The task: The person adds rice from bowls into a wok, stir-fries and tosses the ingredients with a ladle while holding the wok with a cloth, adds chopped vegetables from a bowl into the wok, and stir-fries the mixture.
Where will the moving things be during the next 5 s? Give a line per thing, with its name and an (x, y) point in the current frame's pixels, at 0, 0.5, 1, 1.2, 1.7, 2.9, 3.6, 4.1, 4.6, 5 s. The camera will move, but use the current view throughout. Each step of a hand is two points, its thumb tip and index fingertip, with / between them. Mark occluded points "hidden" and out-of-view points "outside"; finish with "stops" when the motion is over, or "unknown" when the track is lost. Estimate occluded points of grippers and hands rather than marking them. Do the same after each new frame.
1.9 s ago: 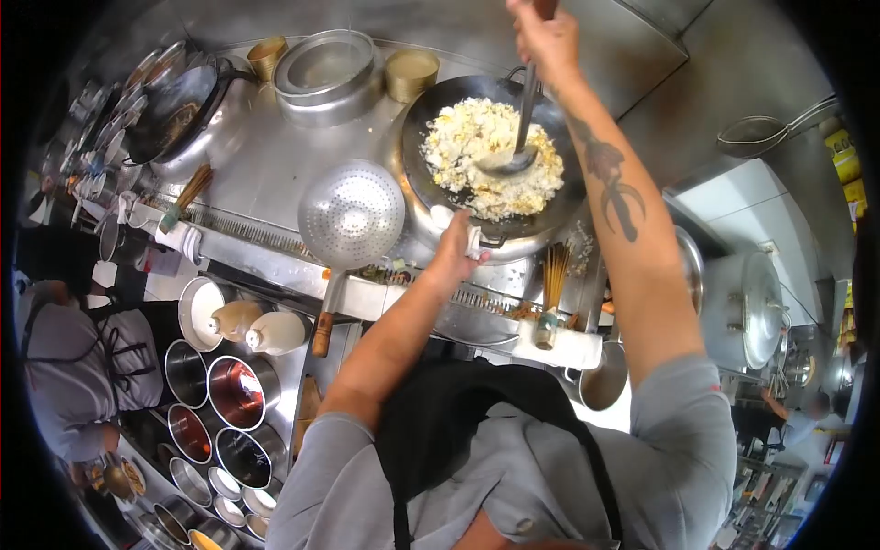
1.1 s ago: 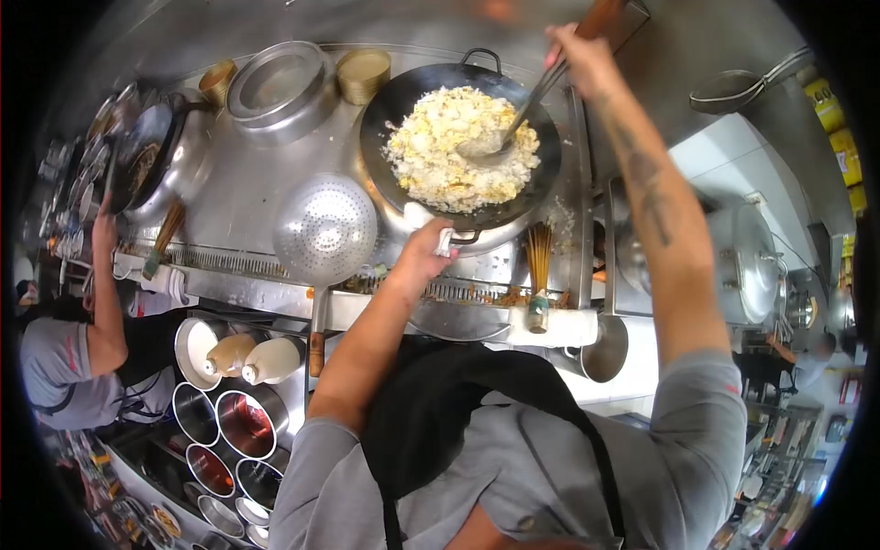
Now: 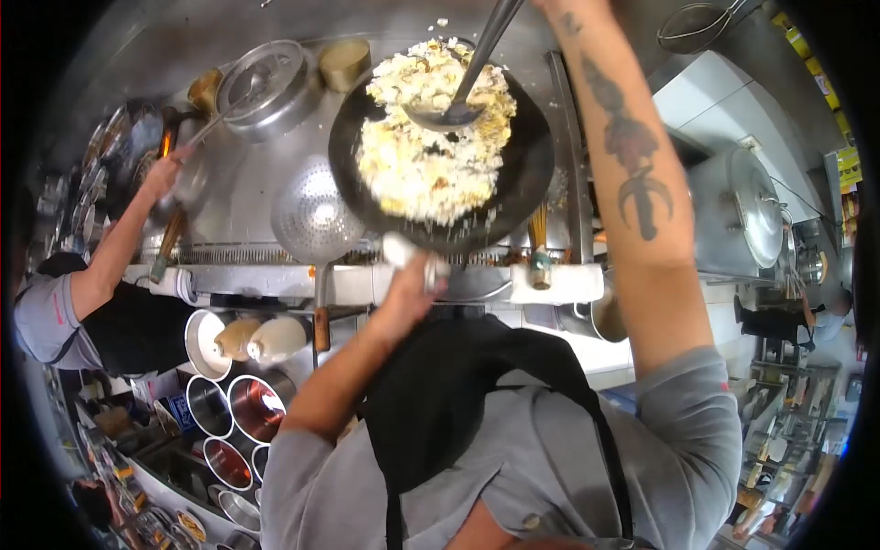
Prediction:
black wok: (441, 154) (437, 160) (416, 112) (416, 112) (416, 112) (436, 109) (440, 112) (442, 140) (441, 150) (442, 131)
metal ladle with wooden handle: (481, 55) (493, 53) (475, 46) (477, 14) (426, 48) (507, 43) (509, 63) (492, 71) (493, 66) (539, 13)
white cloth: (411, 258) (414, 270) (393, 207) (360, 305) (365, 435) (423, 197) (415, 188) (416, 206) (415, 216) (408, 208)
left hand: (427, 251)/(429, 247) (432, 253)/(435, 252) (405, 194)/(413, 200) (383, 305)/(380, 310) (377, 427)/(371, 427) (418, 171)/(438, 181) (431, 182)/(433, 184) (441, 218)/(443, 211) (433, 201)/(440, 206) (424, 205)/(427, 207)
right hand: outside outside (457, 5)/(462, 8) outside outside/(406, 5) outside outside outside outside unknown

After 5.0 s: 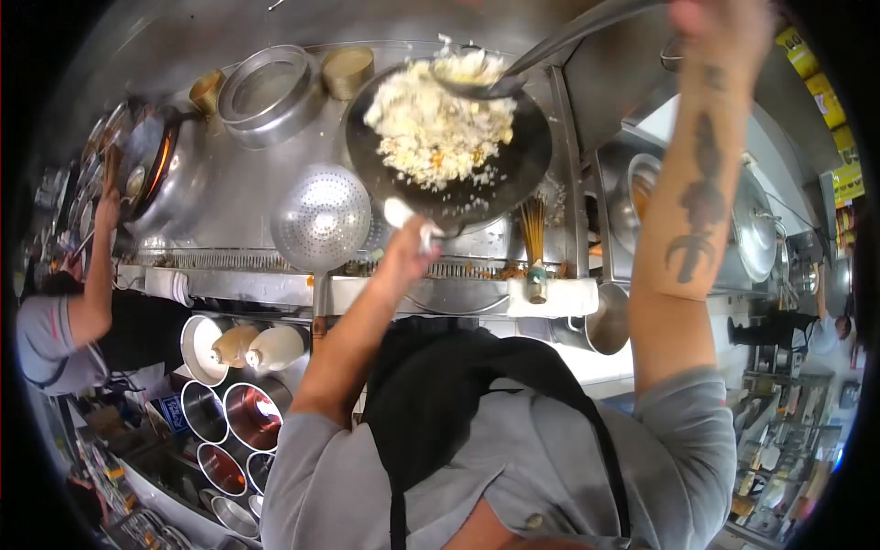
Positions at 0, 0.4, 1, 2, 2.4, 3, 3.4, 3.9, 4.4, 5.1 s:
black wok: (448, 147) (444, 125) (444, 125) (444, 125) (448, 122) (431, 122) (441, 120) (446, 154) (440, 140) (434, 127)
metal ladle with wooden handle: (557, 41) (480, 56) (449, 66) (553, 84) (499, 62) (420, 60) (456, 71) (504, 90) (508, 78) (516, 52)
white cloth: (410, 221) (398, 225) (363, 442) (385, 282) (424, 205) (423, 202) (424, 202) (422, 232) (416, 217) (409, 200)
left hand: (426, 219)/(429, 221) (410, 211)/(419, 220) (379, 438)/(375, 438) (367, 259)/(399, 266) (437, 188)/(446, 193) (442, 194)/(443, 196) (442, 195)/(443, 198) (447, 230)/(448, 230) unknown

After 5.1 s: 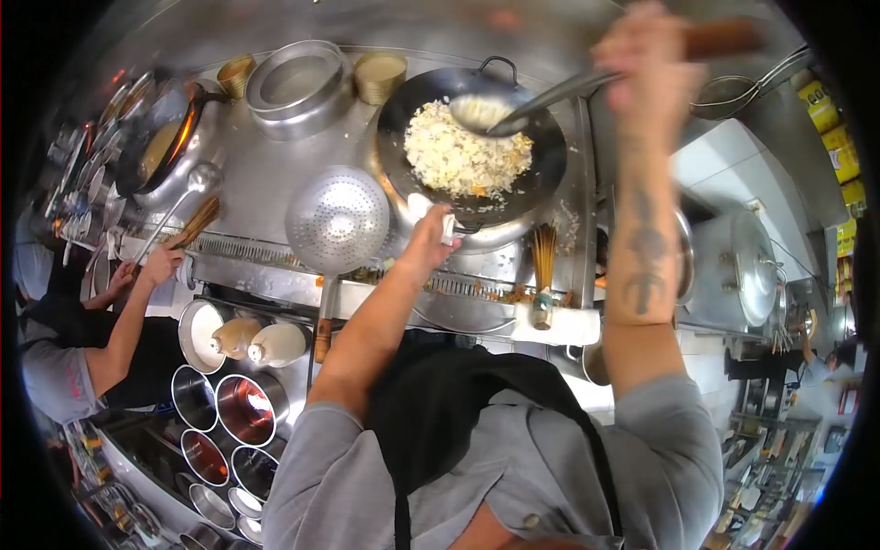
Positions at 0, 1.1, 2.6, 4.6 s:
black wok: (470, 147) (473, 149) (481, 147) (473, 188)
metal ladle with wooden handle: (567, 89) (494, 99) (530, 97) (541, 133)
white cloth: (432, 214) (347, 434) (449, 234) (436, 255)
left hand: (445, 204)/(450, 212) (363, 434)/(348, 428) (435, 204)/(459, 217) (459, 244)/(465, 244)
right hand: (635, 20)/(623, 38) (486, 17)/(505, 37) (527, 21)/(533, 33) outside/(614, 4)

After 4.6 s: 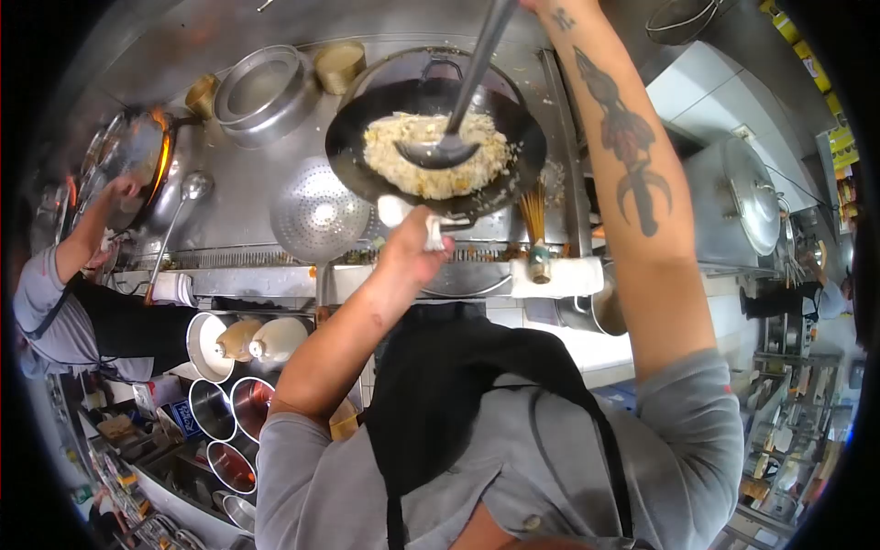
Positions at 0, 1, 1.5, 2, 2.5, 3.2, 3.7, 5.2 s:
black wok: (436, 147) (434, 113) stops
metal ladle with wooden handle: (476, 71) (456, 9) (444, 35) (414, 52) (453, 80) (532, 55) (461, 60) (497, 86)
white cloth: (410, 219) (373, 268) (362, 423) (370, 410) (364, 413) (383, 293) (417, 187) (420, 186)
left hand: (431, 204)/(437, 203) (392, 264)/(387, 254) (377, 417)/(370, 415) (381, 407)/(373, 404) (376, 413)/(370, 409) (356, 276)/(391, 273) (431, 174)/(435, 178) (437, 183)/(439, 181)
right hand: outside outside outside (380, 1)/(405, 5) (438, 16)/(446, 24) outside (449, 6)/(455, 14) (505, 27)/(510, 42)

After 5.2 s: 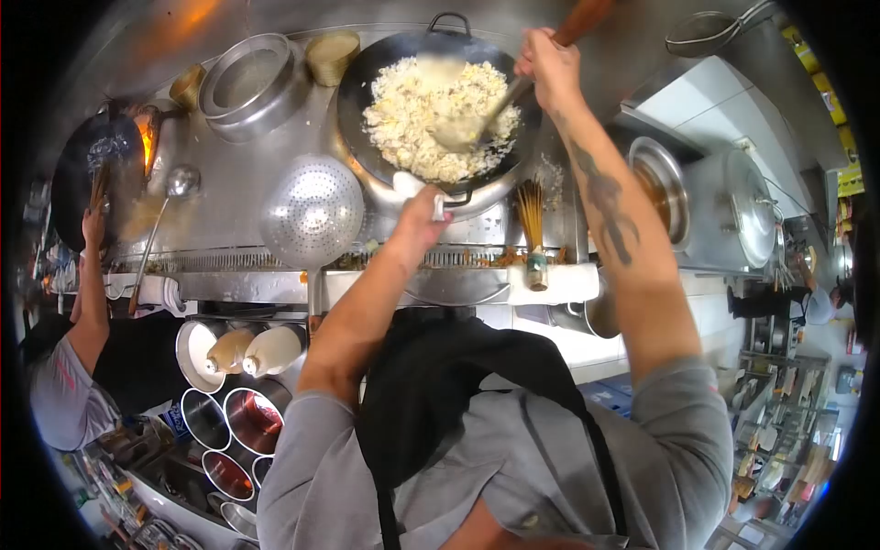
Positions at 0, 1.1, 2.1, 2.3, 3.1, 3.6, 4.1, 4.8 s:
black wok: (440, 115) (437, 162) (428, 109) (435, 110) (442, 111) (445, 146) (442, 152) (431, 108)
metal ladle with wooden handle: (512, 94) (525, 60) (452, 82) (485, 41) (489, 60) (492, 77) (497, 72) (465, 66)
white cloth: (419, 192) (408, 272) (404, 187) (406, 189) (405, 189) (415, 212) (416, 226) (411, 189)
left hand: (438, 190)/(439, 187) (427, 263)/(430, 262) (421, 186)/(423, 187) (423, 186)/(424, 185) (423, 184)/(424, 188) (443, 207)/(447, 207) (441, 206)/(444, 205) (429, 183)/(430, 184)
right hand: (525, 29)/(529, 46) outside (422, 19)/(437, 30) outside outside/(513, 13) outside outside outside/(488, 2)

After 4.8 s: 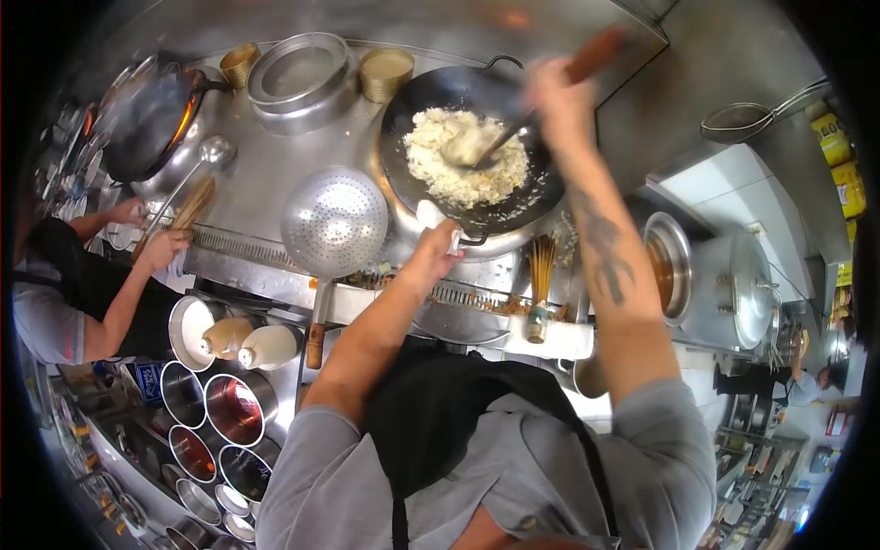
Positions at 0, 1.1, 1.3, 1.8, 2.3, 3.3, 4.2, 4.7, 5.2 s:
black wok: (474, 151) (476, 151) (476, 150) (469, 189) (472, 193) (475, 155) stops
metal ladle with wooden handle: (520, 124) (500, 103) (514, 113) (546, 134) (556, 141) (524, 94) (484, 107) (571, 116) (581, 121)
white cloth: (439, 224) (441, 225) (440, 224) (448, 259) (442, 267) (386, 295) (338, 432) (329, 423) (336, 417)
left hand: (457, 222)/(457, 223) (460, 223)/(461, 224) (458, 224)/(462, 225) (475, 254)/(480, 252) (470, 255)/(472, 253) (409, 303)/(400, 289) (352, 436)/(340, 429) (345, 427)/(339, 424) (348, 423)/(338, 419)
right hand: (555, 56)/(554, 67) (486, 24)/(499, 39) (512, 57)/(518, 69) (622, 36)/(617, 44) outside/(645, 23) (554, 35)/(559, 53) (471, 46)/(483, 56) (594, 48)/(591, 57) (597, 62)/(604, 77)

